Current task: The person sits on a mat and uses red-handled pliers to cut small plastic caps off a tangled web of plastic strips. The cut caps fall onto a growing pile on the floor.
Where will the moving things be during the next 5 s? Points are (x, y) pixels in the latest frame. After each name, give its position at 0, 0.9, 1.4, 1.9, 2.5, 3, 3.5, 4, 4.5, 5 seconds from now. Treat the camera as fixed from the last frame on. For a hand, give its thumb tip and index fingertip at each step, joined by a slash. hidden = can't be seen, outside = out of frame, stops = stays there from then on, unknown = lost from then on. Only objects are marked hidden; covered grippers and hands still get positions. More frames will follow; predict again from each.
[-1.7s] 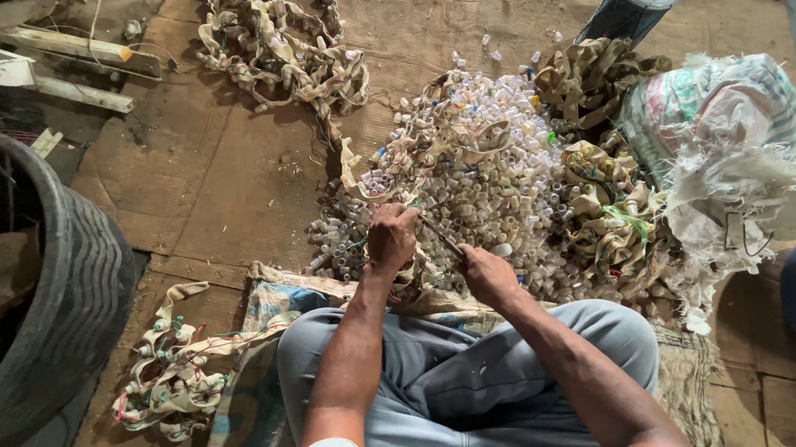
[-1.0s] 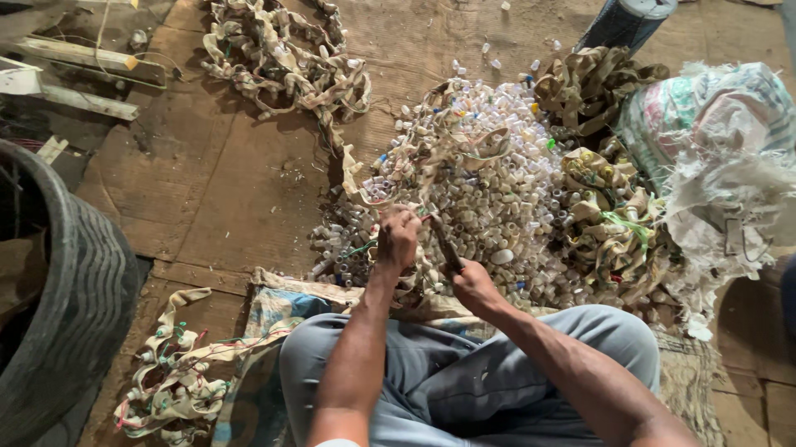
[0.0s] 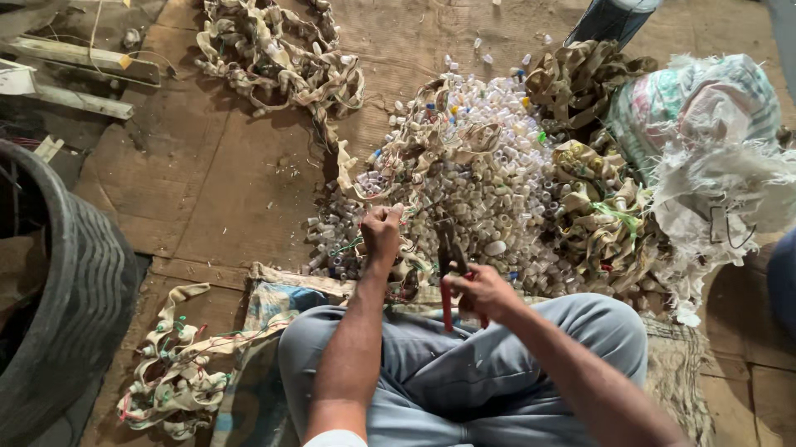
red-handled pliers: (455, 273) (458, 261) (458, 261) (458, 261) (458, 261) (466, 262) (471, 246) (457, 256) stops
tangled beige strip with caps and wires: (398, 214) (426, 237) (427, 235) (418, 229) (427, 226) (422, 224) (419, 219) stops
left hand: (398, 205)/(396, 221) (451, 261)/(452, 253) (441, 245)/(423, 218) (421, 240)/(417, 227) (432, 234)/(433, 227) (426, 222)/(424, 219) (417, 211)/(414, 209) (415, 211)/(412, 209) (423, 218)/(420, 213) (421, 220)/(421, 214)
right hand: (451, 281)/(452, 287) (445, 230)/(441, 214) (449, 226)/(441, 226) (457, 212)/(451, 217) (447, 227)/(439, 221) (461, 277)/(486, 258) (467, 261)/(467, 267) (454, 270)/(460, 278) (454, 275)/(457, 279) (452, 275)/(450, 263)

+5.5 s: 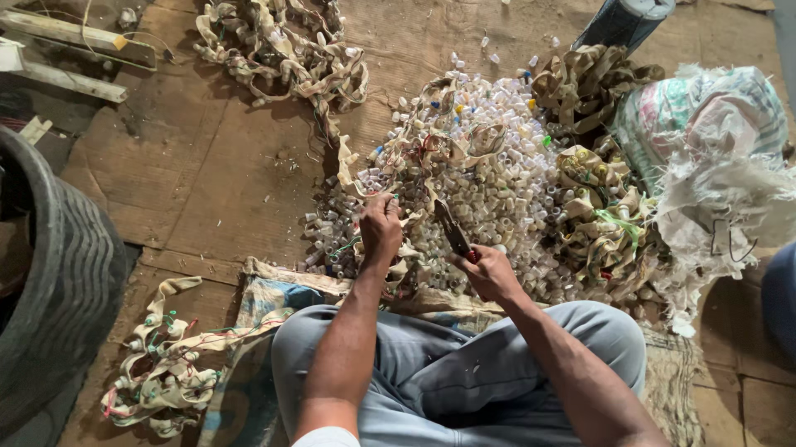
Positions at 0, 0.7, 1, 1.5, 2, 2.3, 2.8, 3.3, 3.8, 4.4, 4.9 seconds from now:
red-handled pliers: (461, 246) (470, 264) (470, 264) (470, 264) (470, 264) (470, 264) (469, 259) (459, 253) stops
tangled beige strip with caps and wires: (404, 217) (412, 235) (421, 240) (437, 219) (438, 223) (425, 228) (422, 222) stops
left hand: (392, 200)/(394, 200) (447, 250)/(450, 246) (456, 266)/(459, 262) (443, 242)/(430, 217) (438, 239)/(437, 220) (429, 226)/(426, 225) (412, 209)/(415, 214) (410, 213)/(406, 213) (412, 219)/(406, 225) (414, 224)/(406, 230) (402, 223)/(407, 222)
right hand: (452, 257)/(457, 265) (463, 231)/(467, 219) (445, 250)/(435, 239) (454, 228)/(449, 220) (459, 217)/(449, 220) (471, 222)/(465, 226) (465, 270)/(472, 274) (457, 271)/(462, 264) (449, 270)/(468, 266) stops

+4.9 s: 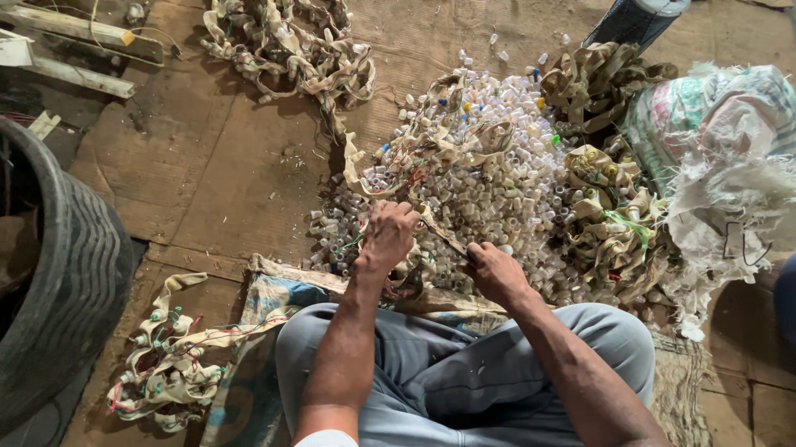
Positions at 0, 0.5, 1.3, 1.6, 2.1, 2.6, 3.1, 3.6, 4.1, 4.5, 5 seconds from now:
red-handled pliers: (461, 251) (463, 251) (456, 264) (448, 270) (449, 271) (450, 271) (453, 271) (474, 259) (466, 274) (453, 222) (464, 217)
tangled beige strip with caps and wires: (424, 216) (424, 215) (419, 214) (425, 211) (427, 209) (426, 209) (426, 211) (417, 215) (421, 220) (425, 224) (432, 232)
left hand: (407, 222)/(412, 221) (413, 215)/(413, 219) (409, 205)/(406, 202) (420, 210)/(418, 205) (411, 217)/(423, 205) (410, 217)/(422, 205) (410, 214)/(423, 207) (396, 196)/(397, 195) (413, 211)/(412, 208) (420, 218)/(419, 215) (434, 243)/(427, 231)
right hand: (459, 267)/(473, 259) (454, 259)/(476, 262) (449, 267)/(453, 281) (441, 274)/(436, 282) (446, 271)/(438, 279) (448, 272)/(436, 275) (446, 264)/(431, 280) (461, 252)/(465, 282) (453, 262)/(454, 274) (434, 234)/(441, 210) (441, 228)/(453, 219)

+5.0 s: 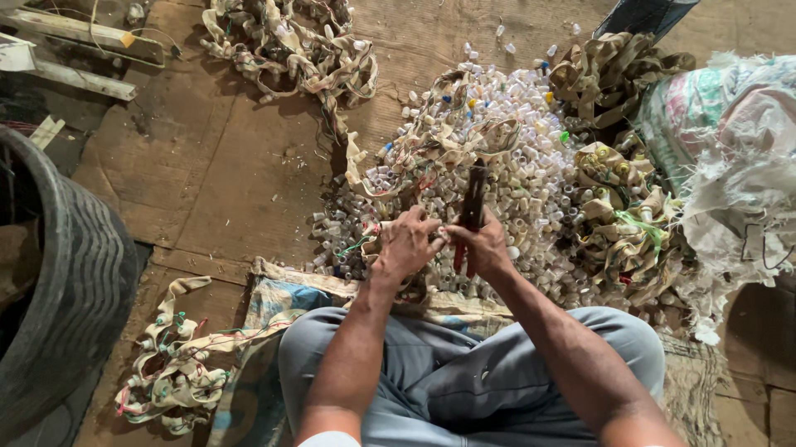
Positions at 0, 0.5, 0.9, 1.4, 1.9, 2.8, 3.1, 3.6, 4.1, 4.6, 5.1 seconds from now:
red-handled pliers: (471, 217) (491, 217) (480, 218) (487, 216) (468, 257) (461, 249) (458, 248) (455, 252) (453, 252) (457, 246) (465, 243)
tangled beige strip with caps and wires: (439, 231) (450, 220) (452, 226) (452, 228) (437, 212) (428, 205) (430, 204) (432, 205) (430, 206) (432, 202) (416, 215)
left hand: (442, 242)/(434, 230) (434, 243)/(433, 211) (450, 231)/(456, 218) (455, 236)/(448, 234) (438, 215)/(437, 208) (424, 203)/(422, 196) (430, 208)/(428, 202) (435, 212)/(432, 205) (428, 216)/(431, 208) (428, 216)/(430, 205) (405, 200)/(406, 194)
right hand: (449, 227)/(460, 218) (476, 217)/(481, 208) (463, 224)/(468, 213) (470, 218)/(477, 210) (463, 238)/(459, 251) (471, 272)/(464, 271) (463, 274)/(461, 274) (459, 282)/(460, 278) (458, 273)/(462, 278) (451, 260)/(449, 267) (456, 247)/(468, 268)

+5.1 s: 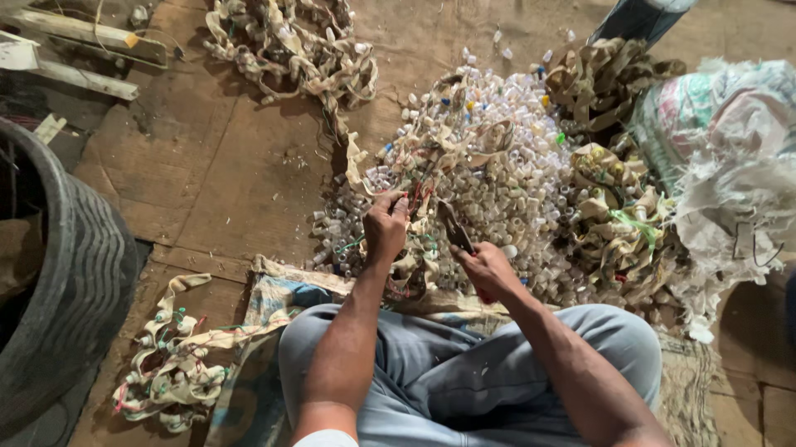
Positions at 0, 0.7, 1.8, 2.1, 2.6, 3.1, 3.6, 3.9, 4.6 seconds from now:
red-handled pliers: (461, 243) (453, 214) (454, 219) (467, 214) (469, 229) (466, 242) (462, 241) (450, 247) (446, 247)
tangled beige strip with caps and wires: (413, 216) (422, 225) (428, 230) (422, 218) (425, 215) (417, 209) (409, 204) stops
left hand: (401, 201)/(403, 195) (417, 224)/(415, 216) (432, 247)/(426, 234) (422, 241)/(417, 231) (431, 224)/(431, 220) (418, 209)/(415, 208) (409, 201)/(407, 198) stops
right hand: (453, 247)/(465, 268) (436, 236)/(445, 218) (442, 232)/(447, 220) (452, 229)/(461, 212) (456, 226)/(457, 220) (462, 240)/(460, 243) (460, 265)/(461, 261) (458, 273)/(448, 258) (439, 259)/(449, 275)

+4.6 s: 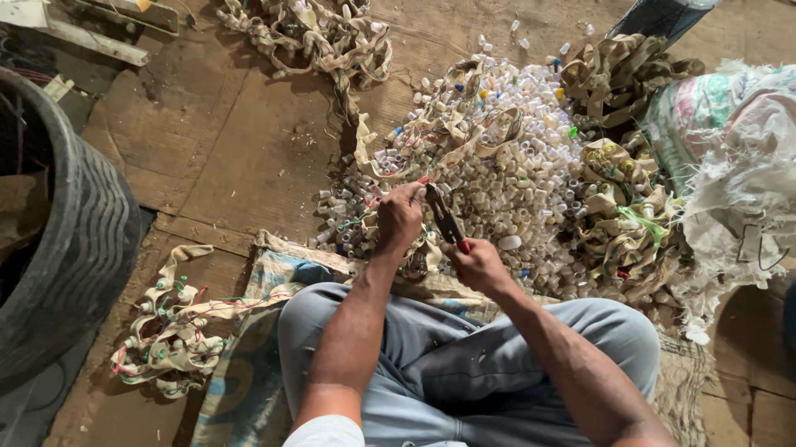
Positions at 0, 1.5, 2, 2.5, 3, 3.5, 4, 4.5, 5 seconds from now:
red-handled pliers: (453, 233) (474, 203) (487, 200) (472, 220) (456, 238) (457, 241) (458, 242) (457, 240) (455, 233)
tangled beige strip with caps and wires: (420, 187) (450, 210) (454, 208) (429, 202) (428, 197) stops
left hand: (422, 187)/(420, 185) (451, 229)/(454, 212) (454, 224)/(458, 217) (427, 197)/(425, 195) (427, 195)/(424, 192) (414, 207)/(422, 206) (419, 211)/(425, 210) (415, 208)/(422, 208) (414, 200)/(425, 192)
right hand: (445, 245)/(453, 261) (457, 219)/(465, 211) (466, 213)/(471, 206) (468, 227)/(463, 226) (466, 259)/(453, 239) (462, 257)/(458, 237) (454, 260)/(453, 236) (456, 259)/(454, 236) (449, 247)/(457, 266)

